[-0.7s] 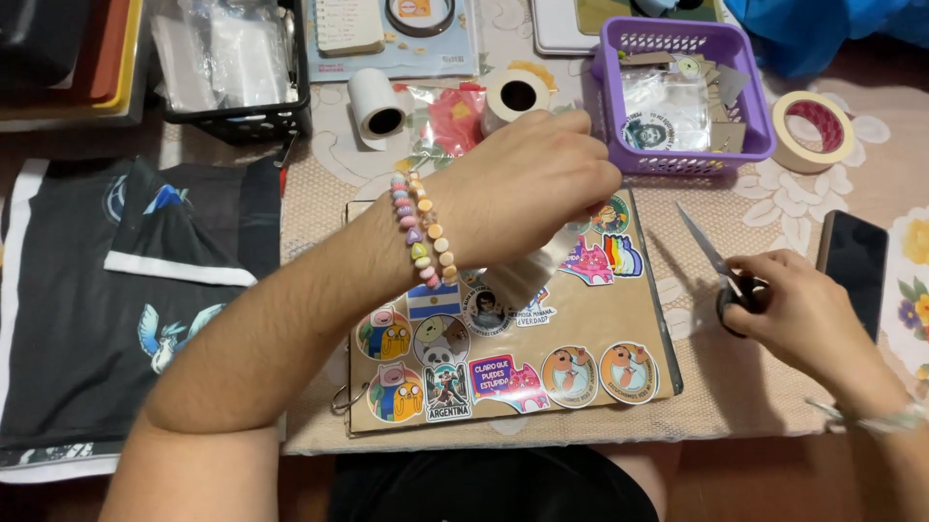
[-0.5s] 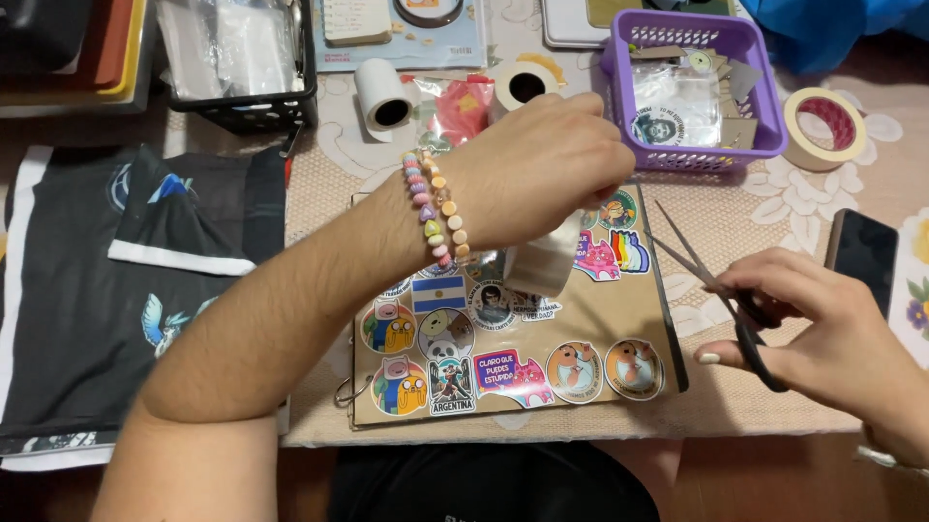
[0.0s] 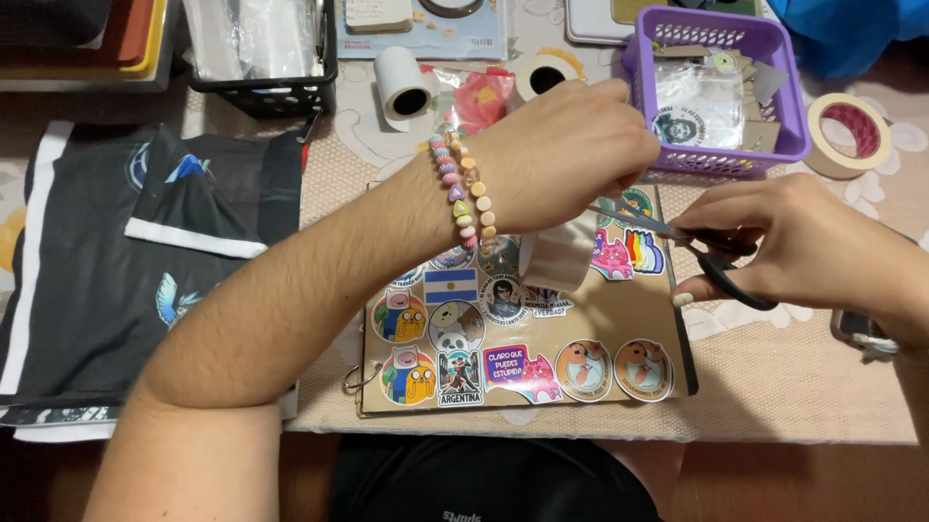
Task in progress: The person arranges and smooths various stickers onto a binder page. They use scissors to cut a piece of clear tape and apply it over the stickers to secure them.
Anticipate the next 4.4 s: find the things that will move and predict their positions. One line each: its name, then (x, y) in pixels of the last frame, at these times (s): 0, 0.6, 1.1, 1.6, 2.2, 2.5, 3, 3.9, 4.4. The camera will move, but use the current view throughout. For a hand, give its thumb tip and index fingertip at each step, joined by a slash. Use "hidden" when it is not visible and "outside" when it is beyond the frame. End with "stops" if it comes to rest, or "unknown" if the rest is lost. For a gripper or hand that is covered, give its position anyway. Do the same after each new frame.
black-handled scissors: (682, 239) (675, 227) (673, 218) (674, 220) (675, 212) (673, 208) (716, 232) (662, 217) (661, 217)
left hand: (608, 165)/(603, 190) (602, 159)/(603, 183) (605, 157)/(603, 182) (606, 154)/(604, 176) (594, 187)/(667, 118) (579, 184)/(656, 112) (582, 176)/(655, 81) (579, 168)/(650, 53) (580, 169)/(651, 53)
right hand: (683, 300)/(674, 238) (672, 284)/(659, 231) (675, 276)/(654, 212) (680, 258)/(668, 221) (679, 256)/(670, 205) (684, 251)/(664, 195) (715, 291)/(717, 239) (661, 270)/(652, 217) (662, 259)/(656, 222)

